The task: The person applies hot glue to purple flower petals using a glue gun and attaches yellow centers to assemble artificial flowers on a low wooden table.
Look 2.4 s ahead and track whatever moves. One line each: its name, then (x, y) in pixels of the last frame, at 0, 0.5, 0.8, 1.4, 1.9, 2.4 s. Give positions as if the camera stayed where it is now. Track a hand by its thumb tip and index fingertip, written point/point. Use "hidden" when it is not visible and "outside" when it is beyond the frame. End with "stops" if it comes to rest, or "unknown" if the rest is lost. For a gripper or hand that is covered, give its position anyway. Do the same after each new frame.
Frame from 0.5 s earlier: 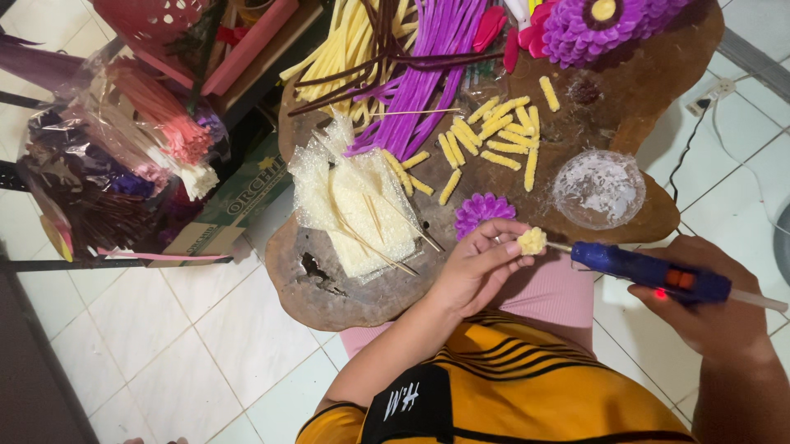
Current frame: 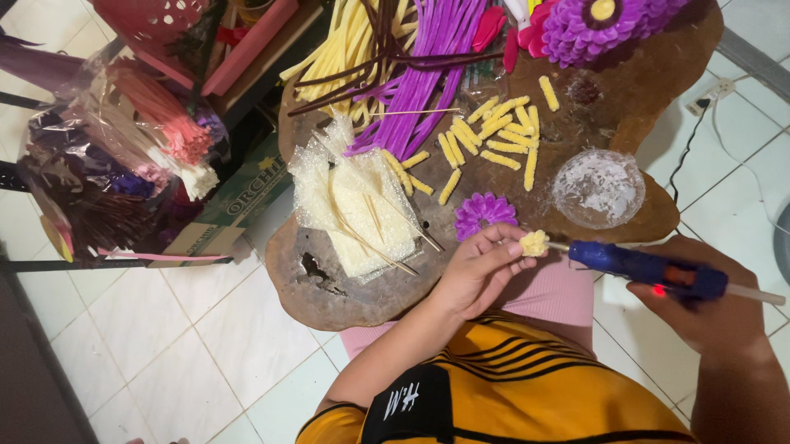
blue hot glue gun: (646, 266) (645, 267) (639, 270) (640, 264) (625, 267) (630, 256)
right hand: (633, 288)/(651, 258) (633, 287)/(652, 264) (629, 293)/(644, 266) (631, 288)/(659, 253) (617, 289)/(632, 259) (622, 278)/(652, 248)

